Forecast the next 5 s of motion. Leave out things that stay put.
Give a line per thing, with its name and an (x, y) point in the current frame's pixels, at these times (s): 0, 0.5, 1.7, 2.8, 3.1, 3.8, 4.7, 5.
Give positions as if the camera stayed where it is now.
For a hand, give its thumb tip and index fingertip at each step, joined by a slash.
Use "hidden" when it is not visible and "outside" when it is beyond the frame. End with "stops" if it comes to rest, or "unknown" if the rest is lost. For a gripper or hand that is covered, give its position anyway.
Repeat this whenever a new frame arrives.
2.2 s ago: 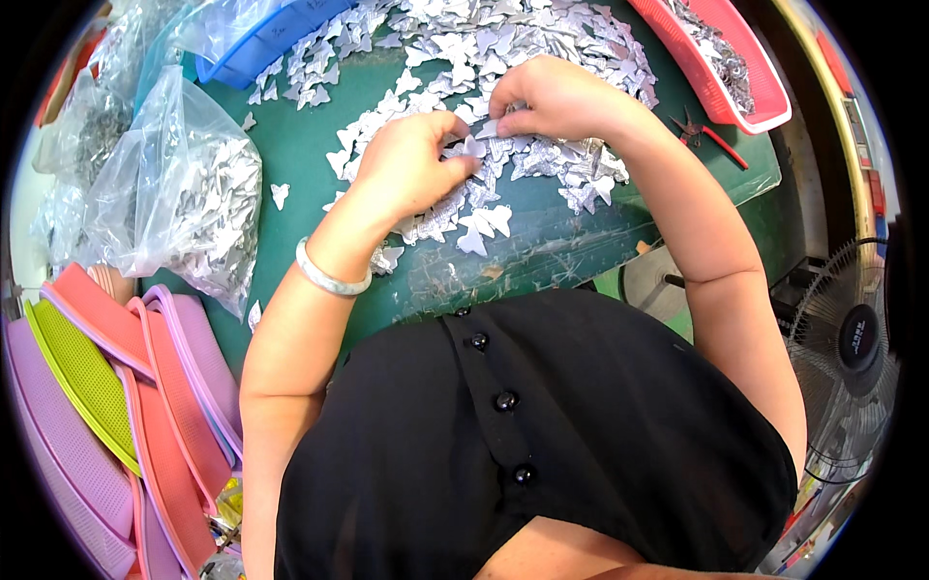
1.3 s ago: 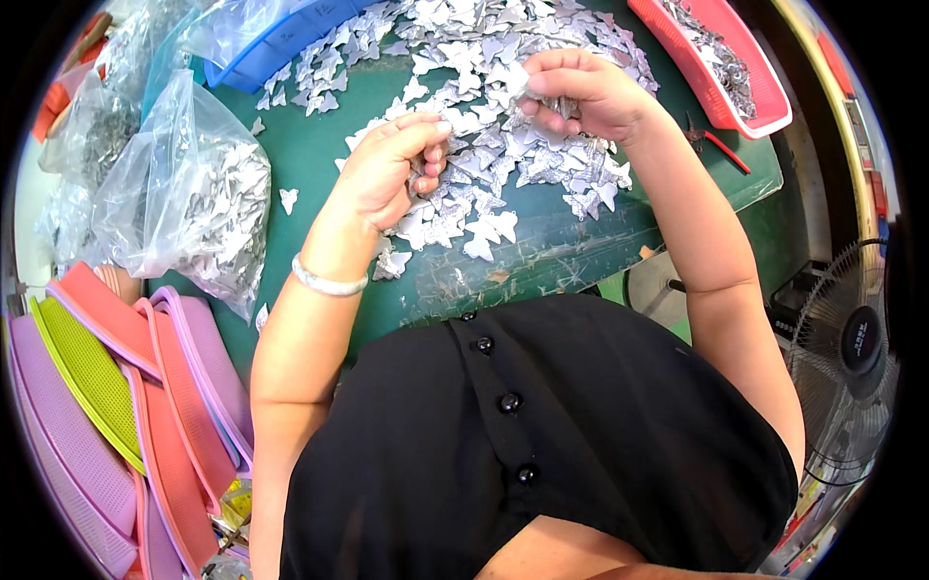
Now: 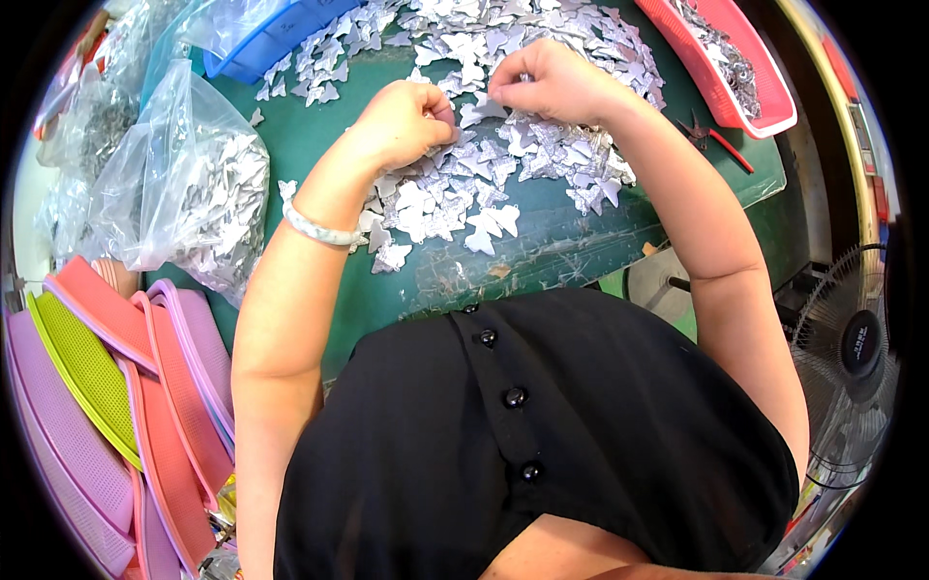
left hand: (453, 133)/(445, 129) (410, 97)/(448, 99) (141, 174)/(139, 160) (336, 130)/(345, 107) (381, 120)/(369, 112) (317, 97)/(326, 88) (391, 127)/(369, 123) (394, 123)/(373, 122)
right hand: (500, 97)/(498, 96) (463, 78)/(460, 83) (448, 156)/(433, 128) (451, 71)/(442, 64) (436, 109)/(427, 88) (423, 29)/(410, 31) (417, 75)/(410, 70) (422, 104)/(407, 91)

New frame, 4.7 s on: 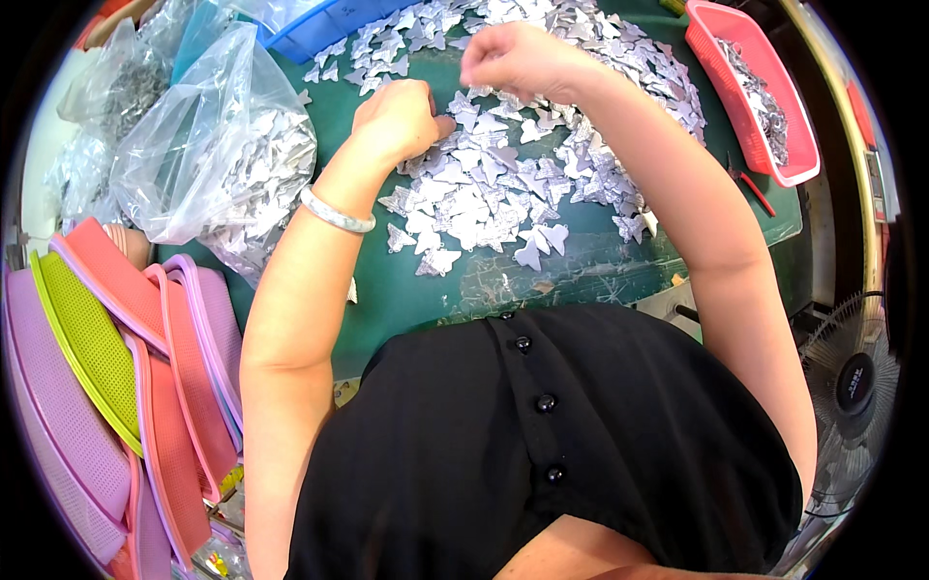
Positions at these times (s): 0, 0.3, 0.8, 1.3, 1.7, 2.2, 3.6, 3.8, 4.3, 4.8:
bunch of silver butterfly pieces: hidden hidden (407, 103) (396, 112) (387, 121) (376, 132) (358, 141) (364, 148) (387, 156) (412, 167)
left hand: (446, 128)/(423, 121) (448, 126)/(426, 121) (401, 90)/(410, 95) (416, 122)/(396, 110) (412, 121)/(394, 125) (373, 104)/(382, 110) (350, 124)/(367, 118) (356, 118)/(377, 110) (447, 157)/(430, 142) (430, 139)/(427, 138)
right hand: (483, 82)/(476, 75) (479, 111)/(466, 95) (482, 90)/(483, 81) (473, 121)/(471, 104) (467, 90)/(479, 82) (487, 131)/(482, 108) (488, 127)/(486, 112) (487, 128)/(490, 113) (521, 144)/(502, 126) (529, 161)/(524, 145)

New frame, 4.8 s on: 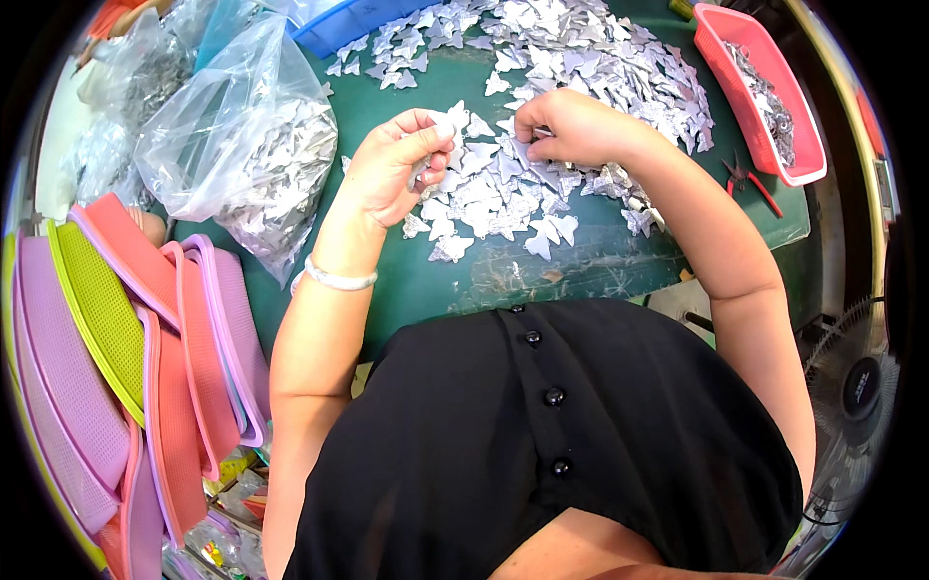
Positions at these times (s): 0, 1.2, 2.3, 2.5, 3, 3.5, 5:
bunch of silver butterfly pieces: (427, 157) (481, 178) (384, 148) (160, 128) hidden hidden hidden
left hand: (444, 130)/(441, 131) (445, 124)/(506, 135) (322, 112)/(372, 97) (125, 118)/(162, 83) (241, 78)/(237, 64) (454, 121)/(449, 102) (470, 128)/(471, 111)
right hand: (538, 155)/(534, 140) (523, 131)/(513, 127) (445, 113)/(439, 96) (521, 63)/(520, 52) (545, 83)/(526, 66) (541, 105)/(526, 89) (508, 55)/(502, 49)

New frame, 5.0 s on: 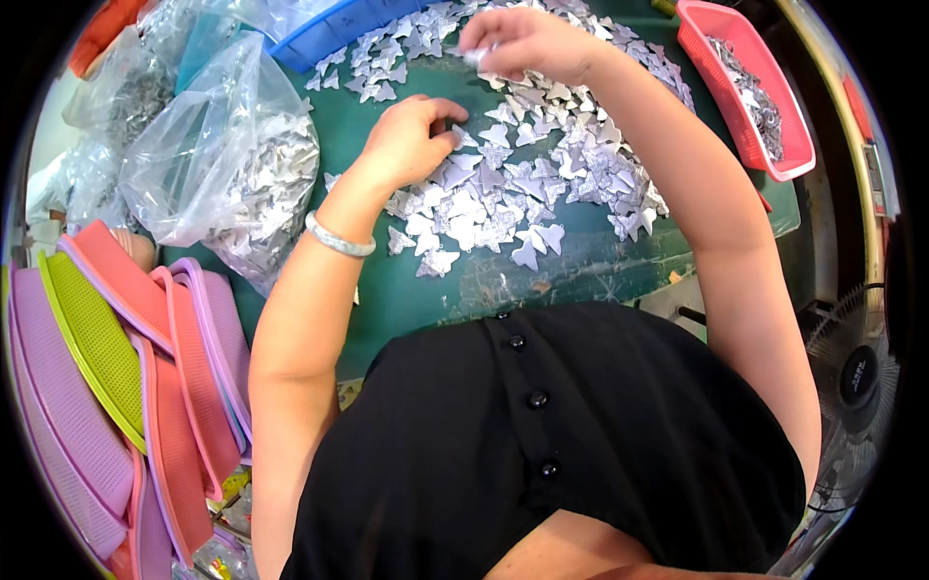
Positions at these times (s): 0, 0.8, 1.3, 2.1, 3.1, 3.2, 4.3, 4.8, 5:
bunch of silver butterfly pieces: hidden (411, 142) hidden hidden (455, 139) (455, 141) (443, 149) (455, 138) (459, 134)
left hand: (453, 139)/(454, 120) (425, 123)/(431, 109) (485, 157)/(477, 149) (485, 150)/(475, 137) (475, 99)/(481, 108) (473, 100)/(481, 109) (466, 118)/(472, 113) (506, 114)/(491, 104) (506, 110)/(498, 108)
right hand: (490, 63)/(484, 56) (518, 138)/(510, 121) (526, 99)/(524, 92) (531, 118)/(531, 111) (520, 107)/(519, 118) (522, 106)/(520, 118) (550, 107)/(551, 93) (552, 79)/(554, 87) (560, 78)/(557, 84)

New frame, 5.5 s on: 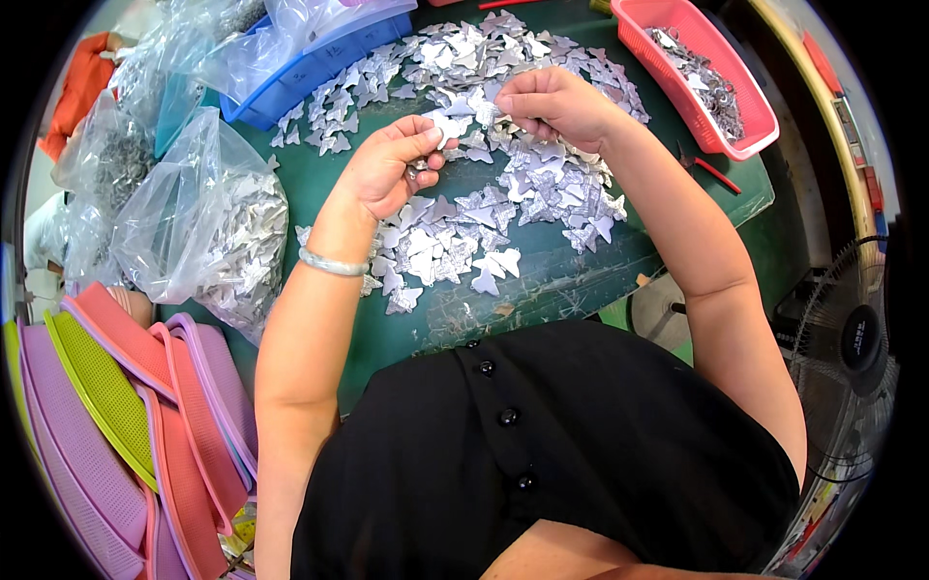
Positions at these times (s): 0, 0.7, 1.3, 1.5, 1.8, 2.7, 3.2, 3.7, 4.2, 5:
bunch of silver butterfly pieces: (418, 164) (421, 167) (401, 156) hidden hidden hidden (435, 171) hidden hidden (412, 184)
bunch of silver butterfly pieces: hidden hidden (549, 85) hidden hidden hidden (516, 109) (570, 75) (546, 85) (506, 105)
left hand: (436, 132)/(440, 128) (432, 142)/(440, 124) (400, 133)/(410, 127) (439, 149)/(429, 142) (449, 160)/(438, 143) (483, 165)/(465, 155) (449, 146)/(449, 140) (486, 150)/(477, 135) (484, 145)/(475, 137) (421, 148)/(426, 151)
right hand: (500, 105)/(499, 113) (504, 111)/(499, 114) (544, 47)/(516, 57) (477, 123)/(483, 116) (482, 144)/(483, 128) (518, 143)/(492, 125) (508, 132)/(508, 121) (566, 44)/(557, 52) (511, 111)/(500, 95) (461, 80)/(460, 90)

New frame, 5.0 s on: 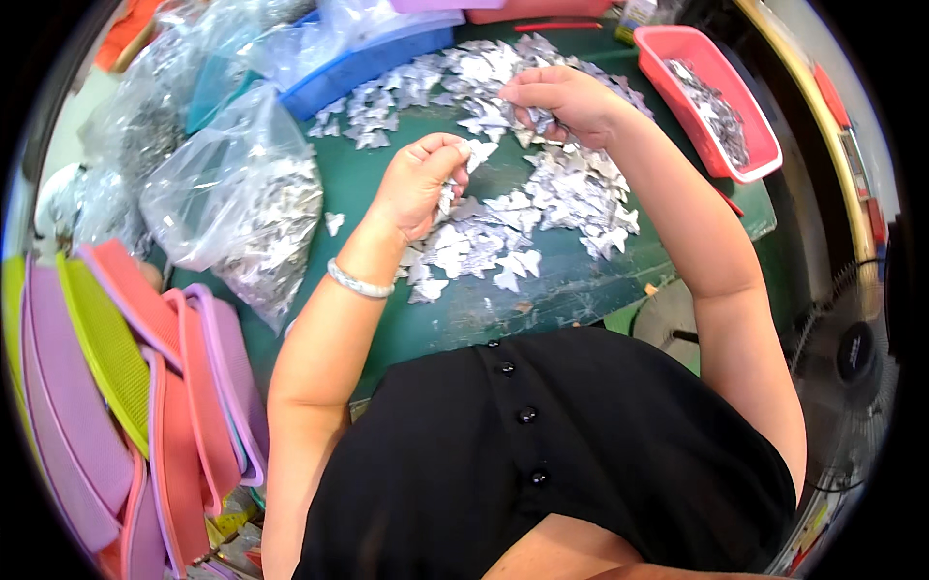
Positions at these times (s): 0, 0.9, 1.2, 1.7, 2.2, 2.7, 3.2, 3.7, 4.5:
bunch of silver butterfly pieces: hidden hidden hidden hidden hidden (410, 220) (422, 212) (431, 207) (376, 197)
left hand: (465, 149)/(469, 153) (182, 191)/(184, 173) (391, 241)/(387, 214) (428, 249)/(414, 214) (427, 244)/(414, 216) (403, 219)/(409, 199) (424, 222)/(425, 197) (426, 222)/(422, 199) (374, 195)/(385, 172)
right hand: (506, 93)/(504, 102) (244, 125)/(230, 116) (480, 200)/(461, 177) (469, 214)/(434, 187) (469, 212)/(436, 169) (495, 157)/(468, 128) (462, 207)/(478, 190) (470, 190)/(474, 190) (469, 219)/(455, 200)

